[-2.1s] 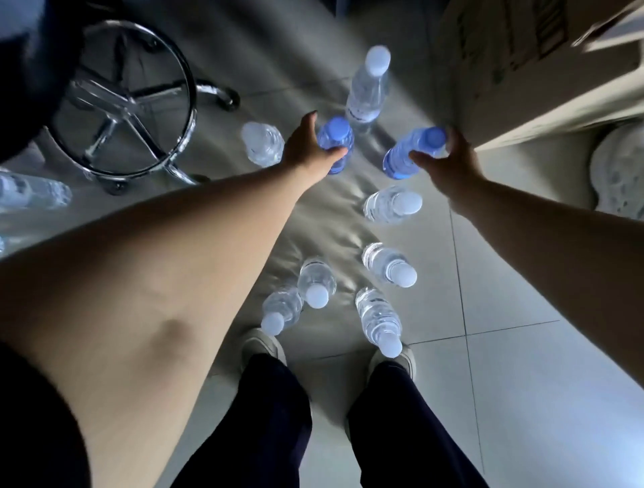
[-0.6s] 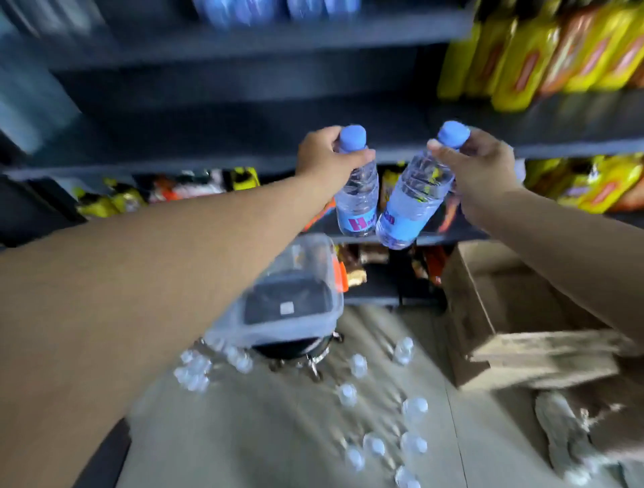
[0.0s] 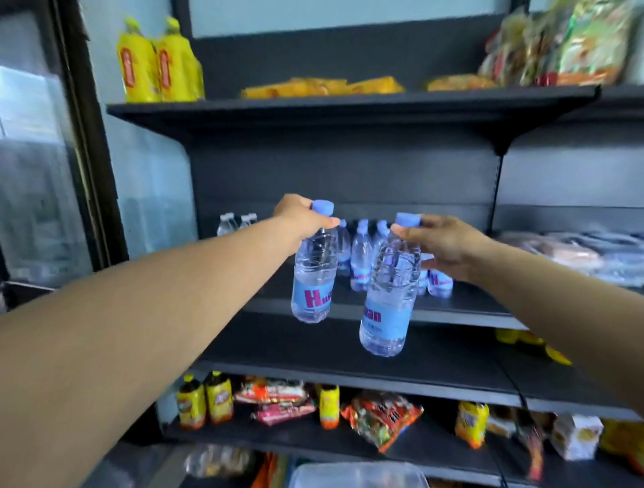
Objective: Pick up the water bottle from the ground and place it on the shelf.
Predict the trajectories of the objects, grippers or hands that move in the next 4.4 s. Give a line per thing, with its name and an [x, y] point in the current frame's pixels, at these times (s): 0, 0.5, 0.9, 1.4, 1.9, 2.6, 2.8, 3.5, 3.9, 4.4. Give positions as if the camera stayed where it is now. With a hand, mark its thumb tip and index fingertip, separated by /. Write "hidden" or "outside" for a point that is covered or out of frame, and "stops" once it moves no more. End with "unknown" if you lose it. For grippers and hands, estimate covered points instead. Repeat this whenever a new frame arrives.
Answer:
blue-capped water bottle: [315, 264] [264, 251] [279, 258] [284, 263] [284, 265] [284, 265] [282, 265] [282, 265] [283, 264] [289, 264]
blue-capped water bottle: [391, 287] [297, 234] [314, 235] [313, 243] [315, 245] [321, 243] [325, 244] [323, 242] [322, 240] [325, 225]
left hand: [338, 220]/[322, 212] [272, 221]/[270, 212] [285, 236]/[285, 229] [289, 245]/[290, 237] [291, 244]/[289, 237] [289, 246]/[286, 239] [287, 246]/[284, 238] [286, 246]/[284, 238] [288, 245]/[285, 237] [299, 244]/[296, 239]
right hand: [387, 228]/[386, 226] [320, 211]/[322, 209] [324, 228]/[329, 227] [317, 244]/[321, 238] [321, 246]/[330, 235] [331, 242]/[339, 231] [337, 243]/[343, 230] [335, 241]/[338, 228] [334, 239]/[338, 225] [350, 219]/[360, 205]

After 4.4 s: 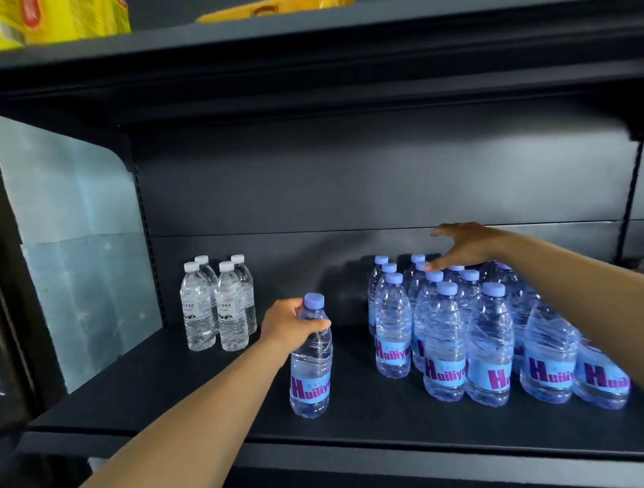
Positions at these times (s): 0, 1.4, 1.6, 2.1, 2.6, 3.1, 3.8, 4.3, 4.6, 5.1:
blue-capped water bottle: [311, 357] [411, 344] [415, 350] [427, 367] stops
left hand: [331, 323]/[323, 312] [423, 316]/[398, 290] [409, 353]/[391, 296] outside outside unknown
right hand: [427, 269]/[433, 238] [546, 345]/[533, 272] [571, 371]/[552, 280] outside unknown

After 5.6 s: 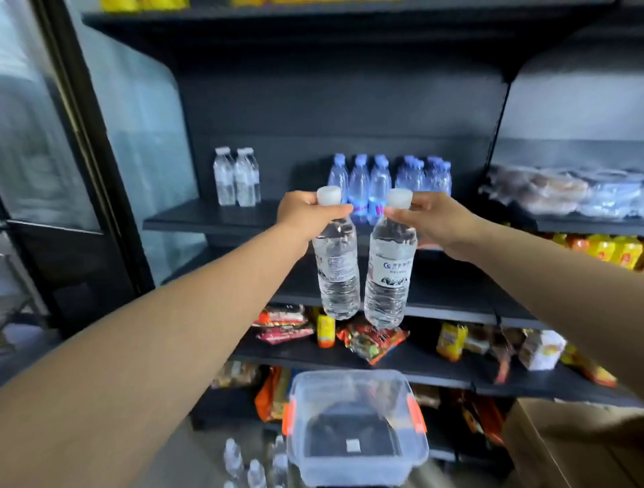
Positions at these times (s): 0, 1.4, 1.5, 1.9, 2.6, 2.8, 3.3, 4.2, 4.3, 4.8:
white-capped clear water bottle: [336, 256] [209, 195] [209, 192] [213, 195] [224, 191] stops
white-capped clear water bottle: [390, 262] [241, 192] [236, 191] [244, 195] stops
left hand: [351, 206]/[337, 201] [211, 161]/[207, 163] [210, 160]/[207, 163] [212, 202]/[208, 184] [227, 199]/[217, 188] [224, 195]/[215, 186] [224, 194]/[216, 185] [215, 182]/[210, 166] [214, 178]/[209, 155] [209, 208]/[209, 177]
right hand: [378, 208]/[378, 207] [230, 162]/[232, 160] [226, 162]/[227, 161] [226, 198]/[233, 186] [226, 203]/[239, 192] [228, 200]/[241, 188] [233, 200]/[243, 186] [254, 177]/[266, 159] [257, 172]/[269, 151] [258, 195]/[270, 171]

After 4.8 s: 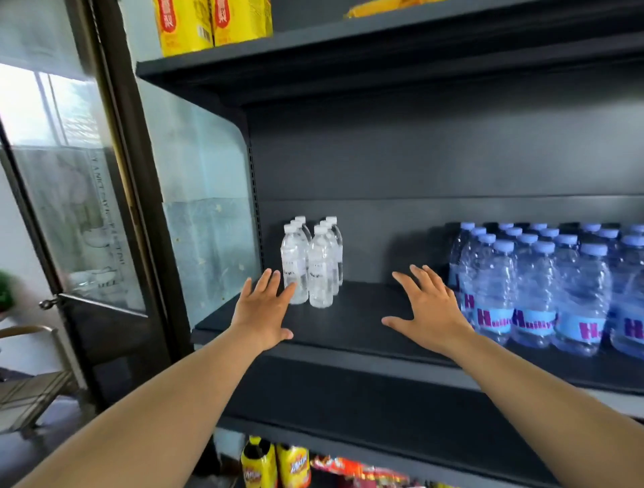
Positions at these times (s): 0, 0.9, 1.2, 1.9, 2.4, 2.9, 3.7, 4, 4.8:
white-capped clear water bottle: hidden outside outside outside outside outside [253, 289] [266, 287] [269, 279]
white-capped clear water bottle: hidden outside outside outside outside outside [334, 293] [314, 285] [301, 276]
left hand: [294, 335]/[294, 280] outside outside outside outside outside [266, 251]/[257, 244] [274, 255]/[271, 250] [279, 274]/[278, 251]
right hand: [382, 319]/[397, 271] outside outside outside outside outside [341, 258]/[342, 251] [314, 254]/[312, 247] [313, 286]/[323, 267]

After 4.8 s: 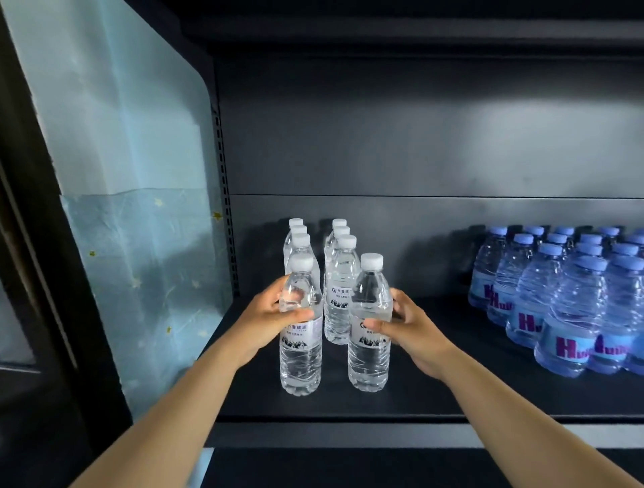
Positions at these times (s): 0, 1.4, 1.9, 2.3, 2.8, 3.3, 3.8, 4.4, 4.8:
white-capped clear water bottle: [301, 326] [306, 311] [323, 305] stops
white-capped clear water bottle: [369, 324] [354, 315] [377, 306] stops
left hand: [316, 317]/[308, 280] [312, 353]/[286, 330] [341, 357]/[320, 280] [495, 436]/[470, 315] outside unknown
right hand: [364, 328]/[369, 297] [360, 347]/[365, 315] [493, 338]/[485, 274] outside outside unknown

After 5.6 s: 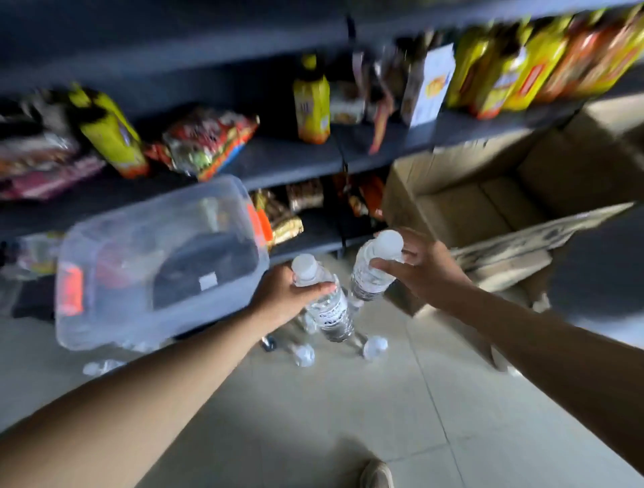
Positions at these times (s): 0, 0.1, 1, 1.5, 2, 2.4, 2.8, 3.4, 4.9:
white-capped clear water bottle: [323, 299] [284, 234] hidden hidden outside outside outside outside outside
white-capped clear water bottle: [374, 268] [366, 184] hidden hidden outside outside outside outside outside
left hand: [334, 280]/[318, 274] [297, 208]/[282, 208] unknown
right hand: [369, 254]/[373, 231] [359, 174]/[361, 142] unknown

